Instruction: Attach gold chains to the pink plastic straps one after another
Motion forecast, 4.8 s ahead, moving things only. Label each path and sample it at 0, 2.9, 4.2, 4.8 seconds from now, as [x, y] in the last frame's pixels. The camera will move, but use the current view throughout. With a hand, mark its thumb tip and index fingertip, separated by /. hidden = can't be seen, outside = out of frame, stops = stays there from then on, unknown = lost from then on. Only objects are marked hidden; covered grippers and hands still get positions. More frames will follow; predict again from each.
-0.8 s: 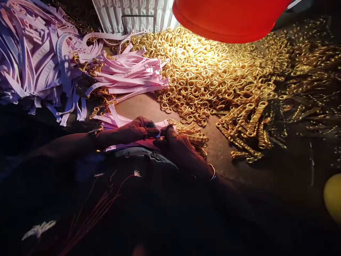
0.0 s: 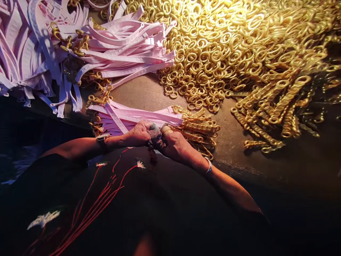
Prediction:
pink plastic strap: hidden [133, 61] [128, 108] [139, 103]
left hand: [168, 141]/[160, 139] [150, 67]/[152, 68] [139, 63]/[142, 74] [157, 78]/[153, 87]
right hand: [153, 139]/[163, 139] [299, 50]/[288, 49] [195, 62]/[191, 61] unknown

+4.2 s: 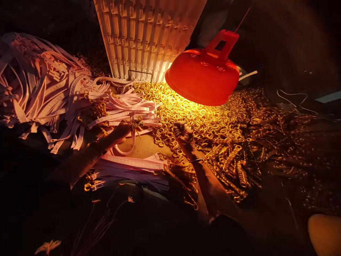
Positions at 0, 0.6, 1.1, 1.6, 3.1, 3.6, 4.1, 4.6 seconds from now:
pink plastic strap: [126, 151] [135, 147] [135, 150] [129, 136] [139, 151] [137, 146] [136, 140] [135, 135]
gold ring link: hidden hidden [175, 101] [165, 138] [161, 135] [166, 133] [164, 135] [162, 138]
left hand: [140, 122]/[141, 128] [150, 132]/[147, 137] [155, 134]/[152, 135] [161, 140]/[162, 137] unknown

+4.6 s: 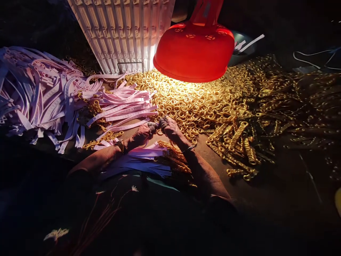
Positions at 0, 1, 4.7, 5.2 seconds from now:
pink plastic strap: [131, 127] [119, 152] hidden hidden
gold ring link: [158, 126] [157, 163] hidden hidden
left hand: [161, 129]/[155, 130] [158, 169]/[153, 171] unknown
right hand: [160, 119]/[161, 124] [151, 169]/[156, 168] unknown

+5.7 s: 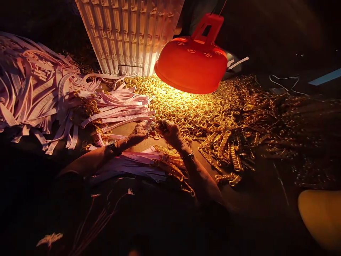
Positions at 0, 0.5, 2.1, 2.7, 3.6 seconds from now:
gold ring link: [157, 126] [154, 128] [172, 116] [157, 130] [158, 150]
right hand: [158, 125]/[157, 127] [158, 125]/[155, 126] [174, 112]/[174, 116] [159, 124]/[161, 131] [152, 160]/[156, 156]

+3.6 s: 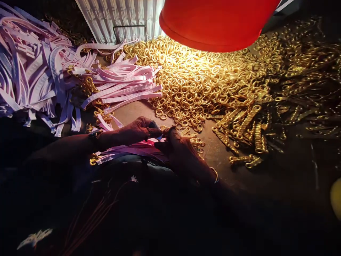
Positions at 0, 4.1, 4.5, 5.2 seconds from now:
pink plastic strap: hidden [151, 115] [143, 111] [137, 119]
left hand: [165, 133]/[157, 136] [152, 120]/[150, 118] [150, 117]/[147, 114] unknown
right hand: [157, 142]/[162, 138] [159, 110]/[159, 115] [162, 82]/[163, 86] unknown

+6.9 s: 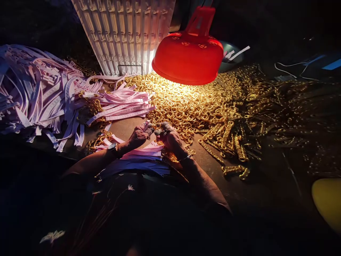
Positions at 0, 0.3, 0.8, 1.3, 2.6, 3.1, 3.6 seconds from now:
gold ring link: [158, 132] [157, 132] [155, 131] [155, 133] [158, 123] [158, 124] [160, 140]
left hand: [161, 129]/[154, 132] [161, 132]/[155, 134] [157, 132]/[154, 131] [155, 135]/[152, 137] [158, 121]/[155, 124] [160, 128]/[156, 129] [162, 140]/[154, 142]
right hand: [159, 124]/[159, 127] [158, 130]/[159, 135] stops

